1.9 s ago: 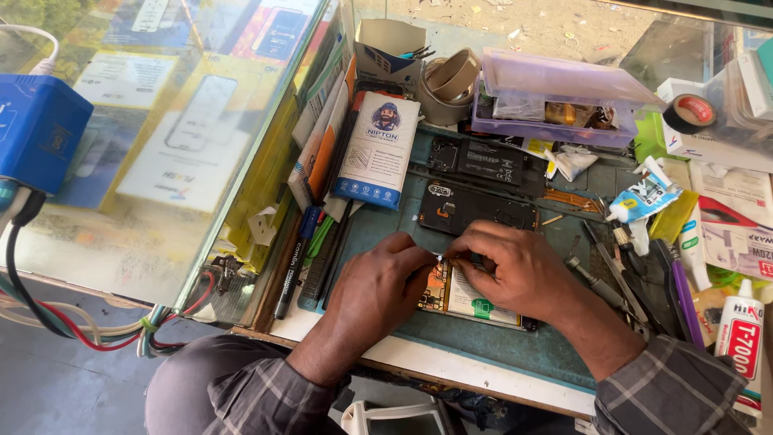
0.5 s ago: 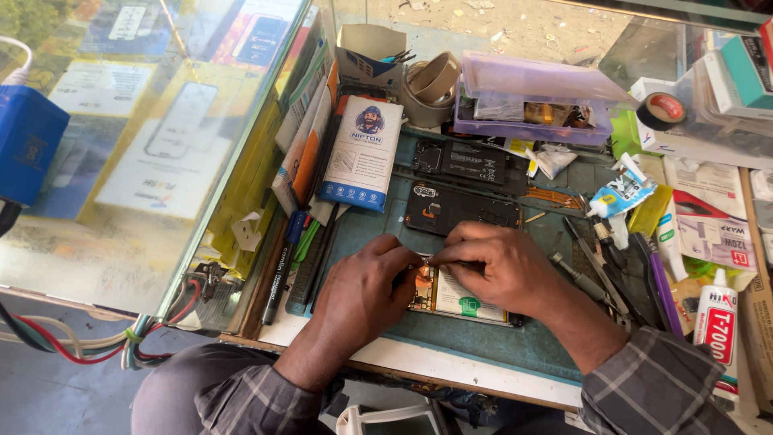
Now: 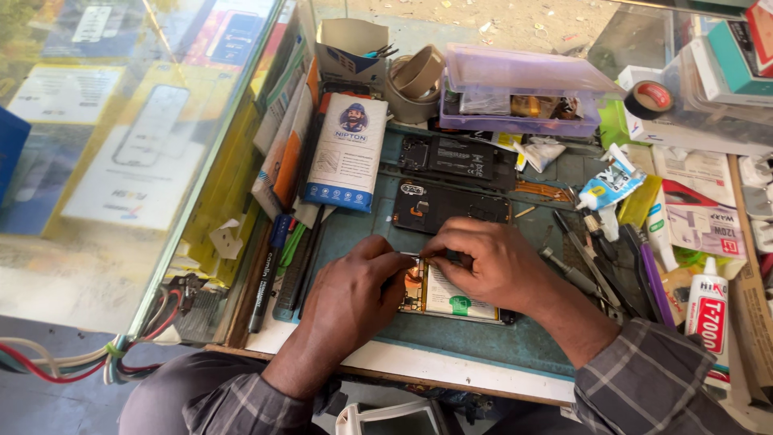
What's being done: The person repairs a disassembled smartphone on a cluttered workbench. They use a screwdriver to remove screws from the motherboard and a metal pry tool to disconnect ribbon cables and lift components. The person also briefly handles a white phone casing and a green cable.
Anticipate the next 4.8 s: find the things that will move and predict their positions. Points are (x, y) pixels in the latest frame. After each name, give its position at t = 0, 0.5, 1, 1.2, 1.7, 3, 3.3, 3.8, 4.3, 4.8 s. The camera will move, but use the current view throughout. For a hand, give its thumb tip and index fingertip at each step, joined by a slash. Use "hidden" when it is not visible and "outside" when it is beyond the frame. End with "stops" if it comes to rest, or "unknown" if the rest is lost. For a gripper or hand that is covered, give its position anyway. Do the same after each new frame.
left hand: (401, 277)/(410, 263) (401, 278)/(412, 264) (402, 279)/(408, 264) (407, 277)/(406, 266) (408, 278)/(407, 266) (405, 273)/(393, 246) (406, 273)/(394, 252) (416, 287)/(404, 268) (416, 295)/(403, 277) (415, 294)/(406, 276)
right hand: (433, 266)/(430, 254) (433, 270)/(427, 259) (433, 271)/(429, 261) (435, 270)/(429, 261) (432, 273)/(436, 244) (430, 296)/(433, 255) (448, 329)/(433, 254) (438, 319)/(433, 261) (430, 293)/(437, 266) (431, 293)/(434, 269)

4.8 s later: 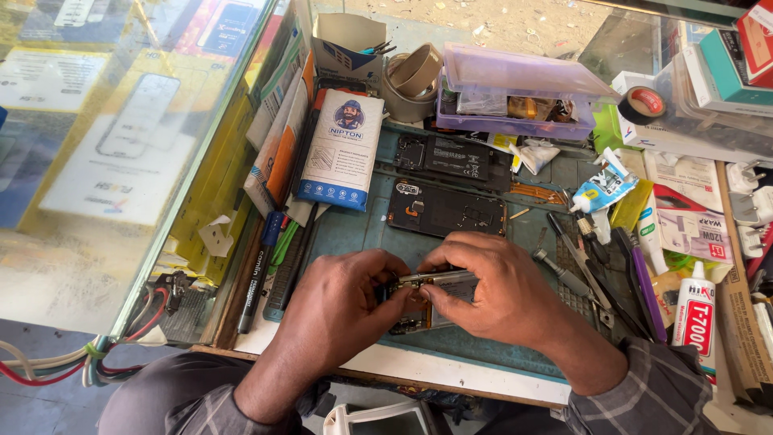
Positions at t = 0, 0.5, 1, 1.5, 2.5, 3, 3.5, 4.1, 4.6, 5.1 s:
open smartphone with white battery: (435, 284) (440, 288) (443, 294) (441, 291) (452, 291) (452, 291) (452, 291) (447, 294) stops
left hand: (410, 296)/(401, 277) (413, 305)/(406, 282) (416, 307)/(413, 285) (391, 277)/(393, 252) (351, 306)/(356, 252) (351, 296)/(351, 249) (384, 328)/(389, 259) (405, 282)/(404, 267) (415, 272)/(415, 269) (414, 267)/(417, 270)
right hand: (426, 295)/(429, 271) (430, 298)/(434, 278) (435, 302)/(442, 282) (427, 304)/(423, 247) (544, 199)/(545, 183) (494, 230)/(495, 224) (489, 227)/(496, 223) (432, 269)/(437, 260) (426, 265)/(424, 257) (425, 269)/(424, 258)

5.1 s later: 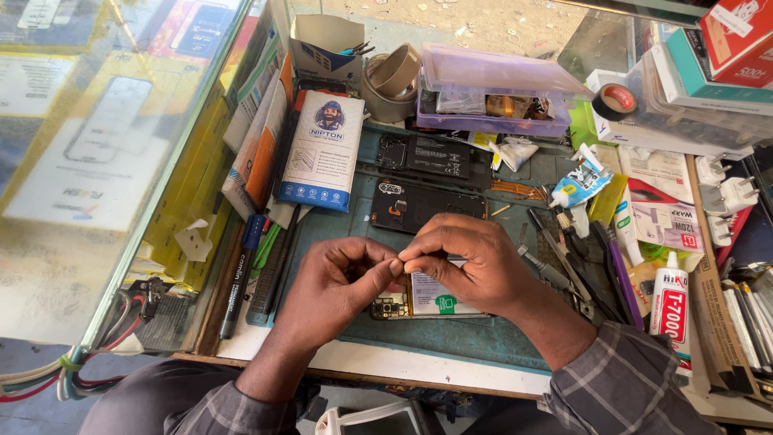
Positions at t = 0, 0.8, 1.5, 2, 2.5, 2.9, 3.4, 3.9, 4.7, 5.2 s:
left hand: (398, 267)/(402, 269) (401, 268)/(392, 262) (404, 283)/(399, 272) (391, 270)/(387, 255) (361, 298)/(361, 273) (366, 314)/(368, 284) (367, 314)/(372, 282) (367, 311)/(373, 280) (351, 312)/(392, 265) (363, 296)/(387, 268)

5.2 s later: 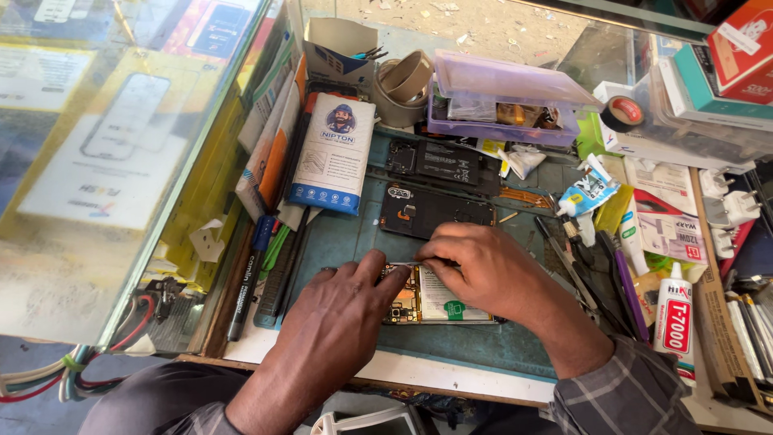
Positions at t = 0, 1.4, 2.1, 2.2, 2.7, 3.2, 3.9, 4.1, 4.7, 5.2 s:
silver precision screwdriver: hidden (560, 281) (560, 198) (549, 190) (519, 178) (512, 182) (470, 234) (456, 249) stops
left hand: (371, 301)/(395, 273) (369, 303)/(405, 256) (365, 306)/(401, 259) (365, 305)/(401, 259) (364, 309)/(402, 255) (364, 308)/(403, 258) (393, 284)/(386, 267) (398, 284)/(388, 265) (390, 276)/(389, 264) (392, 282)/(399, 271)
right hand: (429, 266)/(425, 259) (544, 265)/(551, 253) (571, 176)/(551, 182) (563, 169)/(545, 169) (504, 195)/(524, 146) (500, 196)/(515, 159) (465, 251)/(480, 211) (452, 268)/(468, 231) (447, 270)/(457, 239) (449, 267)/(459, 217)

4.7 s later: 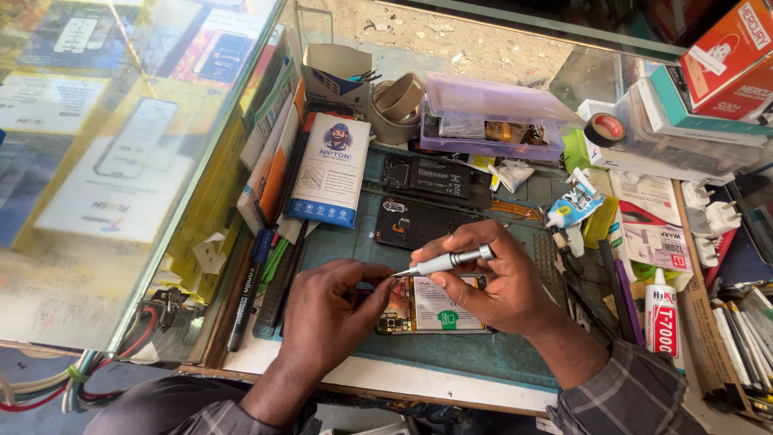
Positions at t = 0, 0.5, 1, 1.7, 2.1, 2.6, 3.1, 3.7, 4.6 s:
silver precision screwdriver: (443, 262) (447, 259) (447, 258) (448, 259) (445, 254) (444, 255) (437, 254) (434, 256) (431, 251)
left hand: (389, 286)/(388, 274) (390, 291)/(397, 280) (396, 297)/(399, 285) (400, 299)/(395, 292) (403, 300)/(399, 287) (382, 291)/(384, 279) (382, 308)/(397, 285) (381, 305)/(396, 284) (378, 304)/(394, 278)
right hand: (443, 279)/(451, 248) (444, 275)/(452, 227) (443, 275)/(451, 221) (446, 278)/(449, 218) (444, 272)/(450, 208) (438, 272)/(442, 214) (429, 272)/(430, 216) (426, 277)/(421, 222) (424, 271)/(418, 221)

